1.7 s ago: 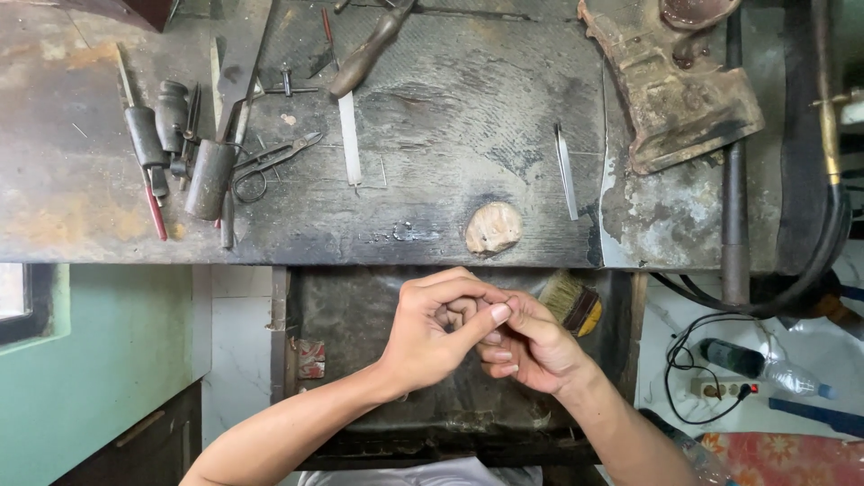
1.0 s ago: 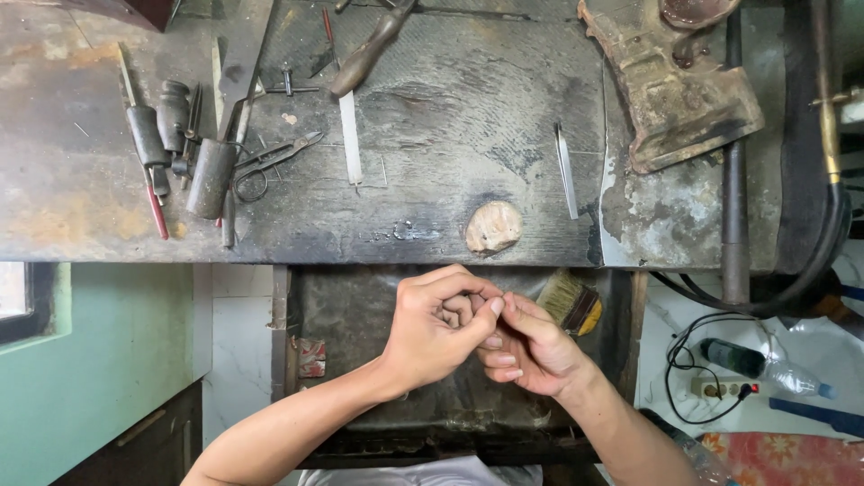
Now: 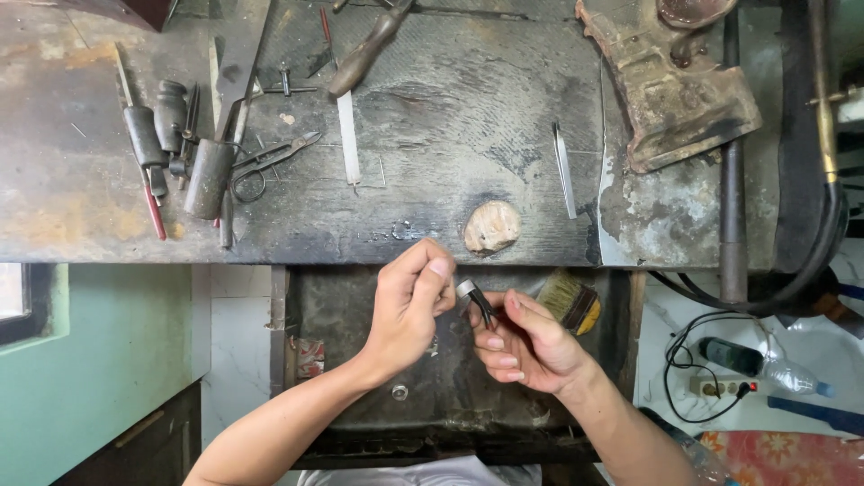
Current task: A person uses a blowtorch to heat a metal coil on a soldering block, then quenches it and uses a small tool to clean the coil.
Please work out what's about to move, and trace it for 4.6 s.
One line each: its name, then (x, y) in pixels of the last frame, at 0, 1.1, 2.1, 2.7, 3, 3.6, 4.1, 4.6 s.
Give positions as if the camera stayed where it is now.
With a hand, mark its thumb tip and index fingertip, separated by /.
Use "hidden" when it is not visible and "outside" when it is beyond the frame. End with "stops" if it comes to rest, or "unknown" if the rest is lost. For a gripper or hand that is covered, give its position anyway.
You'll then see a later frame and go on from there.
wide silver ring band: (466, 288) (507, 274) (508, 274) (524, 272) (544, 276) (536, 279) (549, 281) (547, 273)
red-handled pliers: (485, 309) (520, 302) (521, 303) (534, 300) (549, 302) (537, 303) (546, 308) (555, 317)
left hand: (441, 257)/(449, 292) (492, 294)/(478, 278) (479, 286)/(482, 269) (479, 286)/(485, 281) (480, 291)/(476, 278) (480, 291)/(468, 284) stops
right hand: (510, 294)/(471, 312) (512, 321)/(480, 288) (513, 322)/(482, 284) (537, 319)/(495, 292) (557, 316)/(500, 286) (549, 314)/(480, 288) (561, 315)/(482, 288) (565, 309)/(487, 289)

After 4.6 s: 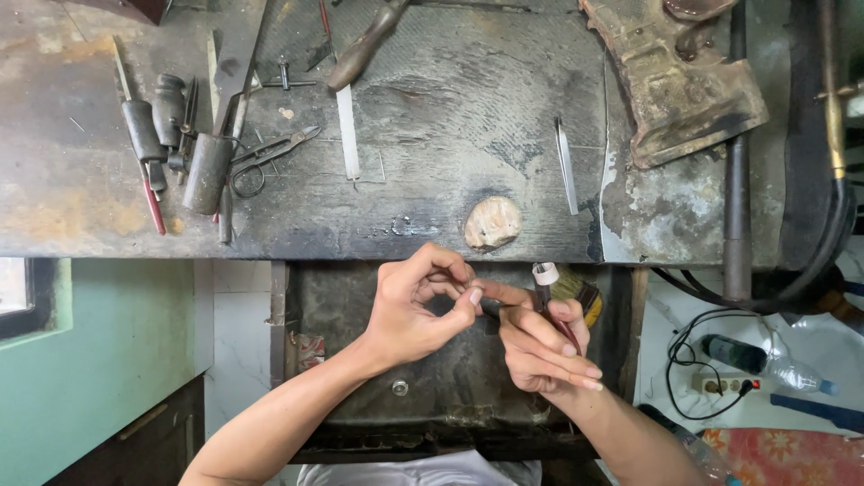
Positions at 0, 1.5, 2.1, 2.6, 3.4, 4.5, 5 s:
wide silver ring band: (545, 273) (535, 292) (511, 308) (515, 296) (508, 298) (519, 247) (525, 231)
red-handled pliers: (553, 317) (544, 341) (523, 357) (528, 348) (521, 349) (548, 270) (555, 250)
left hand: (478, 290)/(462, 280) (475, 286)/(461, 281) (462, 277)/(454, 280) (463, 275)/(459, 275) (475, 272)/(469, 289) (530, 265)/(552, 220) (534, 257)/(533, 227)
right hand: (564, 309)/(485, 288) (541, 330)/(472, 290) (518, 350)/(465, 284) (524, 335)/(468, 283) (516, 337)/(467, 291) (542, 274)/(547, 300) (558, 258)/(571, 287)

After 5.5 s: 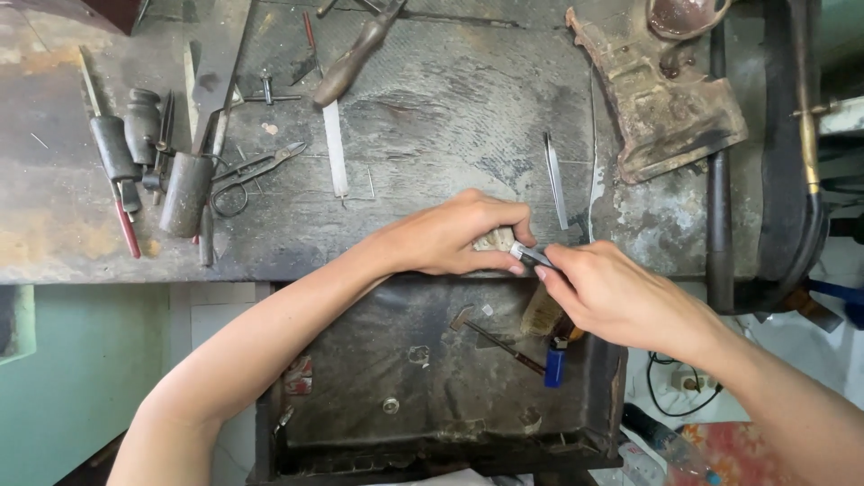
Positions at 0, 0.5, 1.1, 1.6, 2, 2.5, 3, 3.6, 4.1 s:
wide silver ring band: (517, 250) (518, 251) (516, 252) (518, 251) (517, 252) (529, 254) (527, 250) (515, 276) (451, 308)
red-handled pliers: (539, 262) (540, 263) (539, 262) (541, 258) (540, 258) (566, 287) (553, 274) (536, 301) (470, 327)
left hand: (525, 274)/(522, 246) (523, 272)/(519, 249) (521, 270)/(519, 247) (524, 268)/(517, 250) (524, 267)/(519, 248) (545, 290)/(523, 253) (542, 291)/(506, 254) (516, 283)/(518, 265) (445, 306)/(453, 303)
right hand: (547, 269)/(546, 282) (539, 274)/(565, 309) (540, 272)/(564, 303) (541, 265)/(564, 297) (545, 260)/(573, 293) (565, 301)/(568, 324) (553, 286)/(550, 302) (525, 309)/(515, 323) (460, 335)/(457, 361)

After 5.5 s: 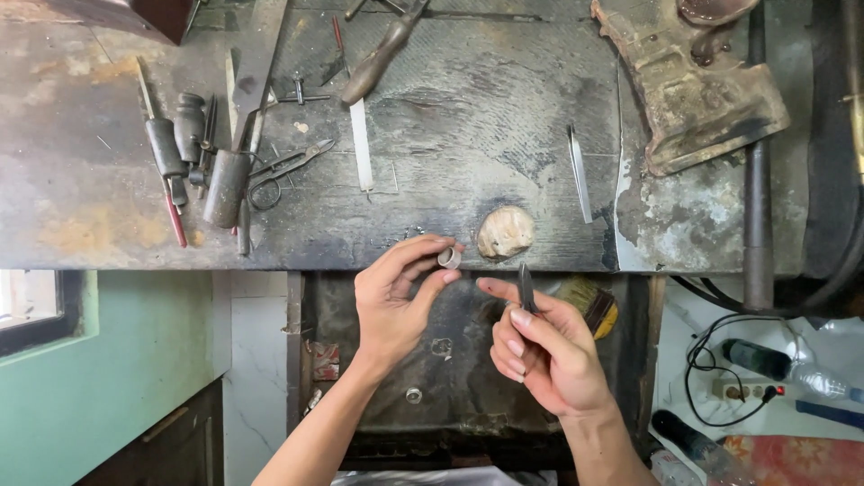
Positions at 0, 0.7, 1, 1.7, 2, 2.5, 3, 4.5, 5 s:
wide silver ring band: (450, 258) (447, 258) (453, 264) (464, 266) (466, 268) (488, 271) (487, 273) (483, 286) (472, 290)
red-handled pliers: (528, 300) (570, 302) (536, 293) (513, 325) (574, 315) (565, 317) (558, 311) (553, 301) (550, 302)
left hand: (456, 272)/(447, 248) (455, 274)/(446, 248) (459, 277)/(448, 252) (470, 280)/(462, 257) (472, 283)/(464, 260) (494, 288)/(488, 255) (495, 290)/(488, 256) (507, 295)/(507, 286) (492, 283)/(502, 297)
right hand: (513, 315)/(480, 287) (534, 305)/(533, 282) (506, 298)/(557, 221) (490, 330)/(534, 243) (538, 312)/(535, 319) (529, 310)/(539, 326) (523, 313)/(510, 282) (538, 321)/(499, 288) (534, 326)/(497, 294)

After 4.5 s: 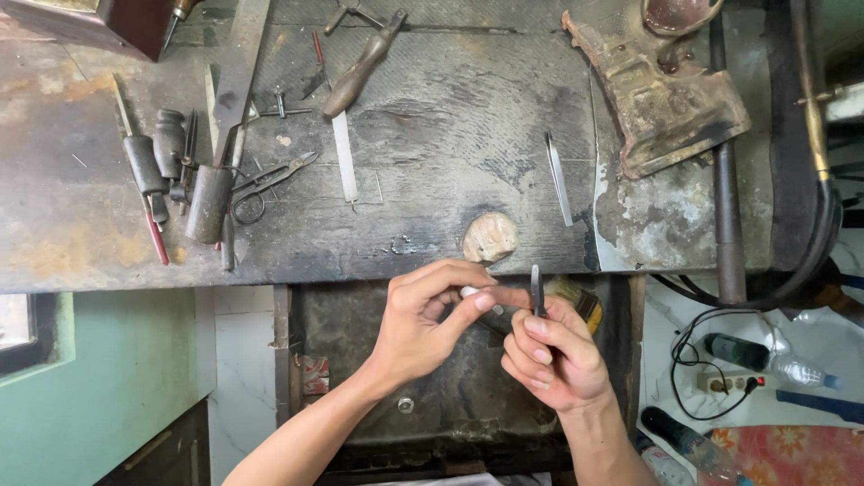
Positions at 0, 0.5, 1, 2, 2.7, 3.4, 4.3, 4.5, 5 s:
wide silver ring band: (468, 292) (458, 296) (448, 300) (455, 321) (454, 326) (452, 324) (455, 298) (465, 304) (480, 303)
red-handled pliers: (537, 302) (535, 304) (544, 306) (531, 292) (538, 301) (534, 291) (553, 292) (566, 302) (553, 322)
left hand: (492, 299)/(492, 290) (477, 288)/(487, 302) (491, 302)/(493, 287) (500, 322)/(498, 311) (498, 325)/(498, 315) (496, 321)/(492, 314) (455, 319)/(486, 275) (467, 319)/(483, 276) (490, 318)/(480, 285)
right hand: (524, 323)/(484, 293) (520, 328)/(483, 299) (523, 326)/(490, 291) (523, 314)/(535, 337) (513, 338)/(505, 319) (518, 318)/(522, 340) (527, 312)/(517, 314) (530, 324)/(537, 315) (520, 327)/(514, 325)

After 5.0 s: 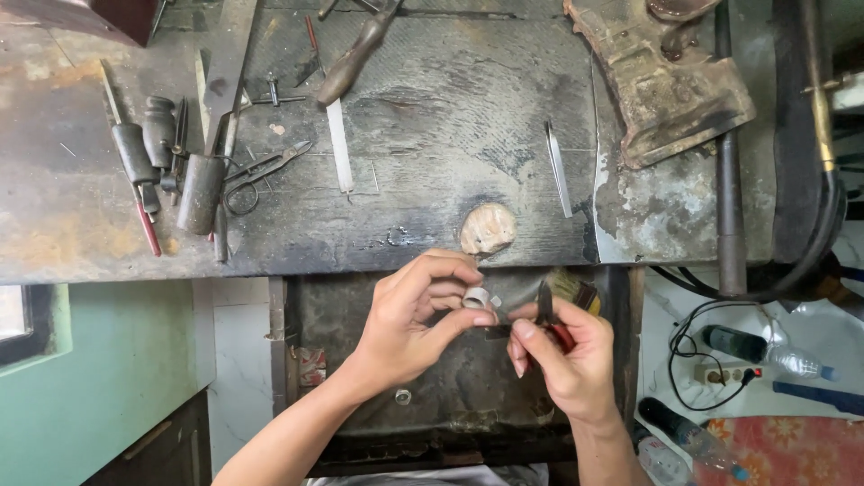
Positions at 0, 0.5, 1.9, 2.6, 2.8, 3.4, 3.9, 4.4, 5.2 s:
wide silver ring band: (477, 298) (479, 296) (494, 299) (482, 286) (482, 286) (475, 281) (472, 285) (476, 290) (480, 286)
red-handled pliers: (551, 317) (534, 321) (522, 336) (502, 319) (501, 321) (496, 307) (497, 313) (499, 314) (505, 314)
left hand: (487, 314)/(477, 280) (489, 315)/(479, 281) (513, 321)/(524, 297) (504, 298)/(509, 288) (503, 298)/(508, 291) (500, 309)/(502, 273) (497, 299)/(500, 287) (482, 300)/(498, 278) (491, 314)/(486, 262)
right hand: (518, 323)/(511, 320) (508, 324)/(497, 308) (504, 326)/(495, 316) (494, 315)/(495, 314) (490, 317)/(492, 314) (489, 312)/(480, 298) (487, 316)/(487, 295) (491, 320)/(487, 310) (494, 321)/(486, 324)

